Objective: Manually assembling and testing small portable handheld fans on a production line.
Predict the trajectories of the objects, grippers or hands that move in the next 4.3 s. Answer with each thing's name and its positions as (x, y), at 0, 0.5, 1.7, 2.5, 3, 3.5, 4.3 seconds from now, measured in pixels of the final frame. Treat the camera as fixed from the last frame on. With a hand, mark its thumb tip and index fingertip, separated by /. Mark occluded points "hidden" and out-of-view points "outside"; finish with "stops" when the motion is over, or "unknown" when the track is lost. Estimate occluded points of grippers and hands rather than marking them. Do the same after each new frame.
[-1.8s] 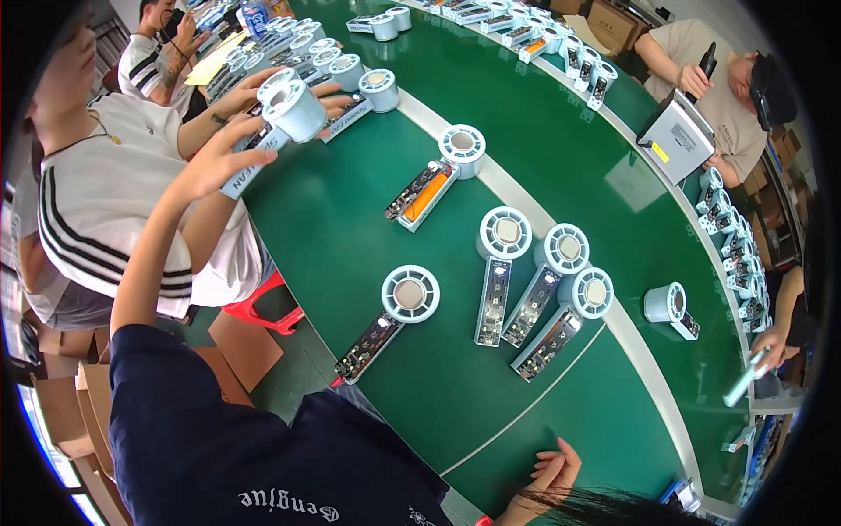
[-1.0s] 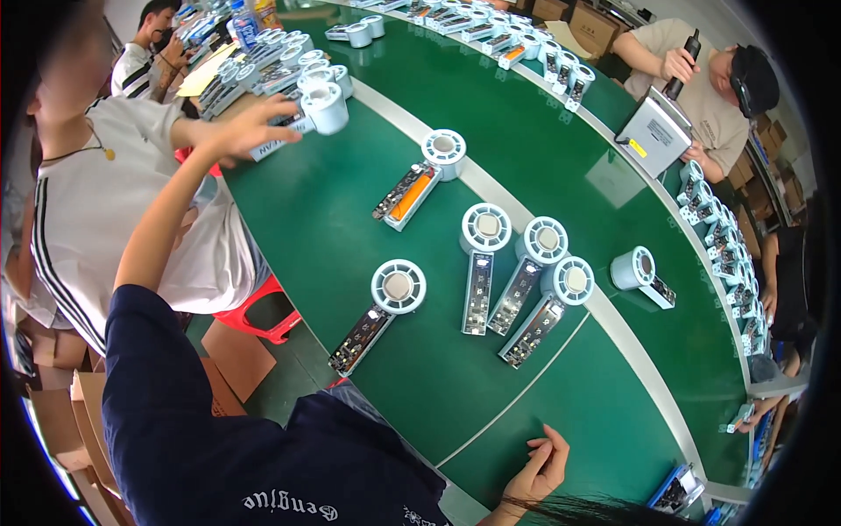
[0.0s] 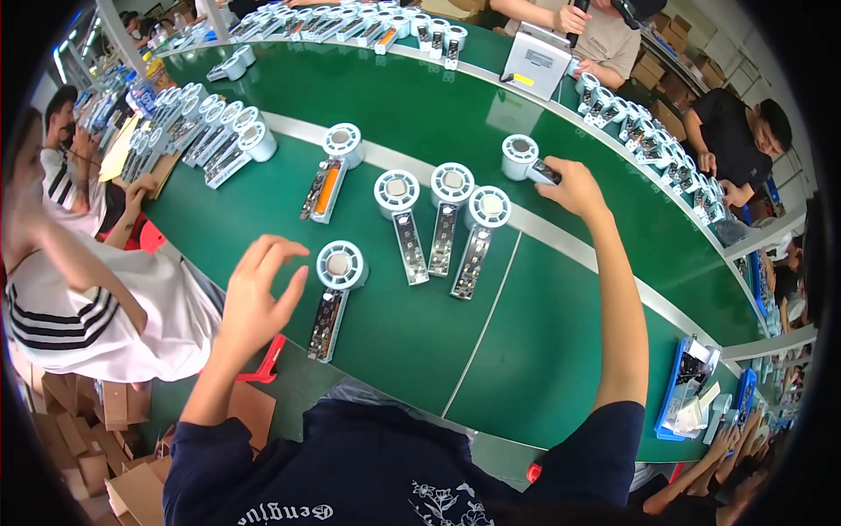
light blue fan with exposed circuit board: (532, 163) (538, 335) (482, 353) (445, 344) (432, 338) (422, 339) (421, 346)
left hand: (301, 276)/(301, 251) (338, 333)/(328, 297) (299, 284)/(316, 284) (312, 296)/(306, 319) (315, 297)/(311, 319) (280, 172)/(264, 153) (280, 155)/(263, 148)
right hand: (555, 191)/(551, 168) (546, 344)/(532, 331) (466, 370)/(467, 341) (476, 371)/(472, 345) (478, 369)/(477, 341) stops

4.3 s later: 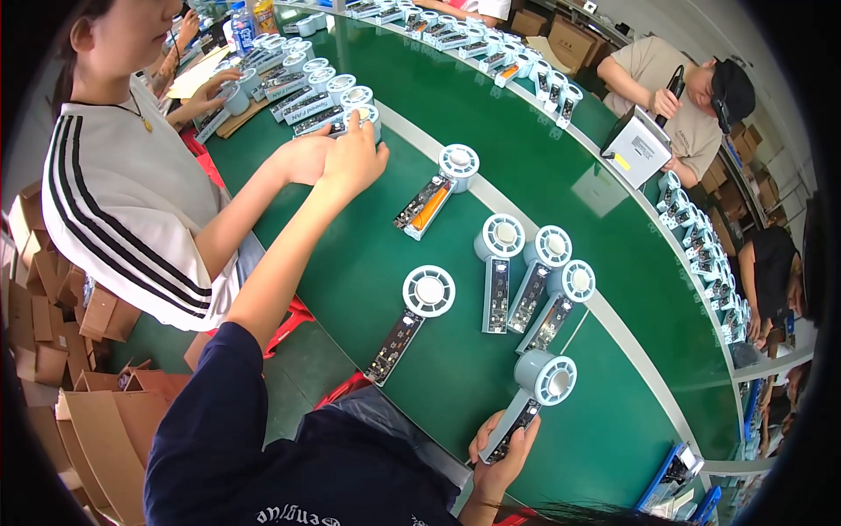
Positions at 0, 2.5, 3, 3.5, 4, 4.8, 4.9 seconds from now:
light blue fan with exposed circuit board: (528, 404) (539, 403) (537, 402) (536, 407) (529, 421) (515, 419) (518, 419)
left hand: (378, 146)/(362, 132) (370, 252)/(367, 253) (370, 255)/(367, 257) (372, 267)/(370, 269) (372, 260)/(371, 272) (395, 352)/(404, 316) (394, 356)/(405, 320)
right hand: (521, 425)/(525, 396) (508, 421)/(514, 396) (511, 420)/(516, 398) (512, 416)/(512, 399) (496, 433)/(509, 414) (490, 434)/(497, 417) (492, 434)/(499, 418)

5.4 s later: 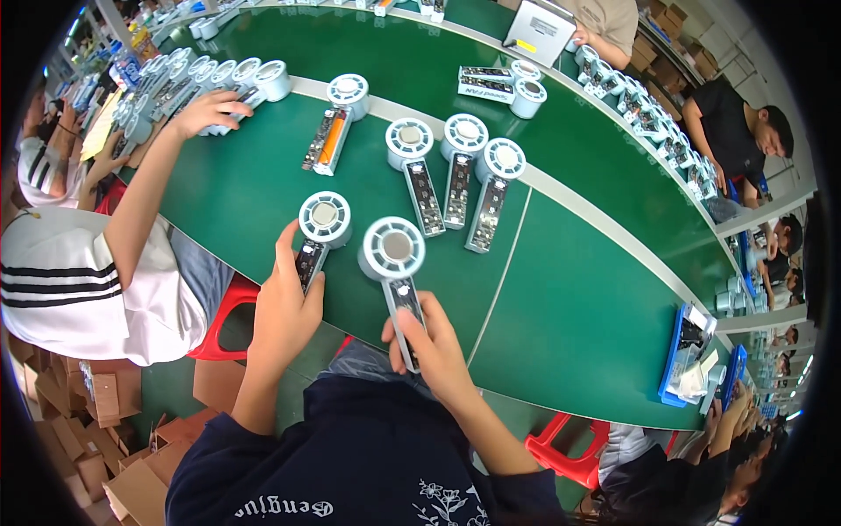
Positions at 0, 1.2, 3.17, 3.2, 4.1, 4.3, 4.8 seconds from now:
light blue fan with exposed circuit board: (315, 246) (295, 230) (232, 280) (186, 308) (105, 403) (159, 356) (434, 271)
light blue fan with exposed circuit board: (398, 281) (361, 239) stops
light blue fan with exposed circuit board: (495, 188) (498, 187) (714, 447) (716, 459) (678, 509) (676, 520) (657, 379)
left hand: (315, 280)/(300, 227) (298, 262)/(295, 199) (283, 363)/(271, 246) (253, 356)/(241, 238) (118, 433)/(112, 352) (141, 401)/(116, 292) (419, 323)/(425, 243)
right hand: (402, 315)/(400, 305) (484, 205)/(509, 158) (701, 439)/(718, 446) (708, 456)/(724, 450) unknown

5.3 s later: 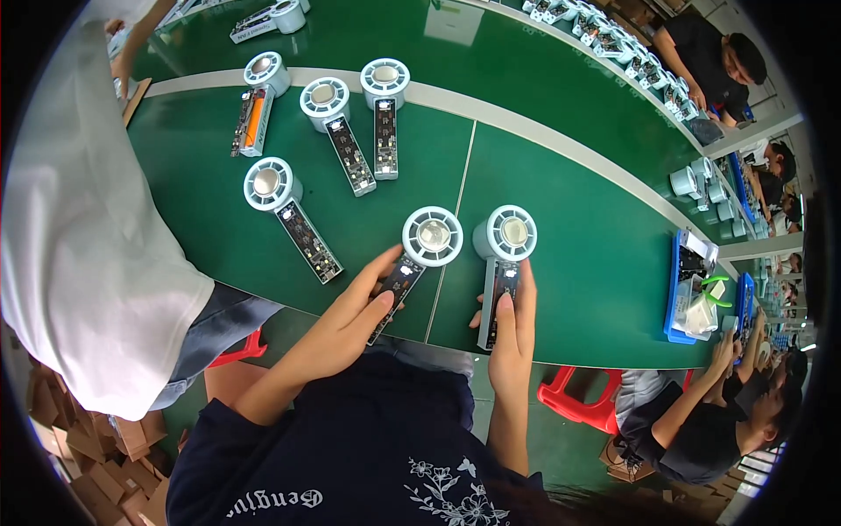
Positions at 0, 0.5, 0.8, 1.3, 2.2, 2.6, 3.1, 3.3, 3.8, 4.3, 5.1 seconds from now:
light blue fan with exposed circuit board: (413, 267) (410, 259) (419, 258) (423, 246) (121, 115) (116, 121) hidden hidden hidden (126, 113) (126, 113)
light blue fan with exposed circuit board: (502, 270) (483, 273) (472, 274) (470, 268) (145, 106) (133, 117) (150, 88) (139, 106) stops
left hand: (393, 298)/(398, 251) (398, 300)/(404, 259) (427, 321)/(420, 262) (433, 299)/(423, 271) (139, 123)/(130, 118) (128, 138)/(118, 132) (154, 95)/(143, 84) (229, 71)/(231, 53) (171, 219)/(189, 239) (239, 105)/(235, 76) (238, 263)/(276, 247)
right hand: (500, 296)/(522, 257) (485, 307)/(501, 266) (455, 320)/(487, 273) (479, 306)/(465, 294) (524, 330)/(499, 328) (515, 347)/(492, 352) (523, 309)/(494, 304) (518, 297)/(496, 301) (522, 290)/(500, 292) (529, 287)/(506, 285) (524, 285)/(502, 282)

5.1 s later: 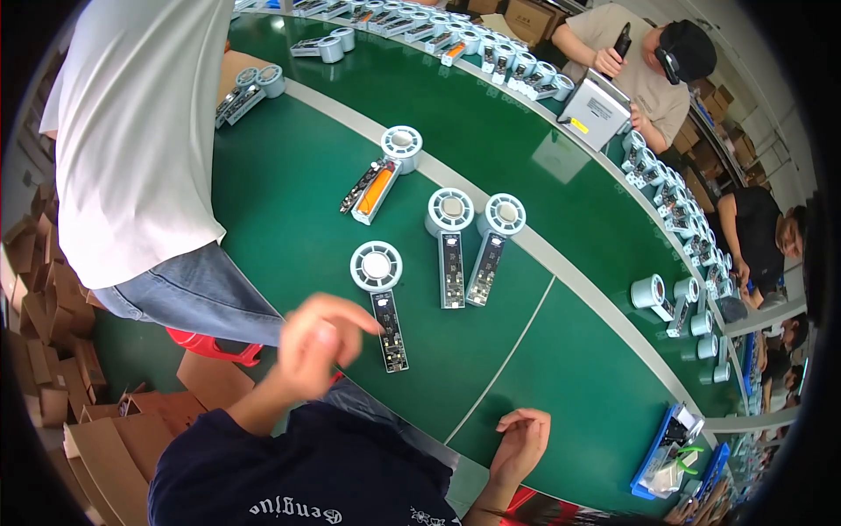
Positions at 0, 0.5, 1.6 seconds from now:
light blue fan with exposed circuit board: (653, 296) (653, 296) (486, 372)
left hand: (334, 325)/(372, 327) (457, 437)/(464, 443) (479, 389)/(493, 383)
right hand: (538, 418)/(521, 411) (644, 309)/(659, 273) (660, 293)/(668, 309)

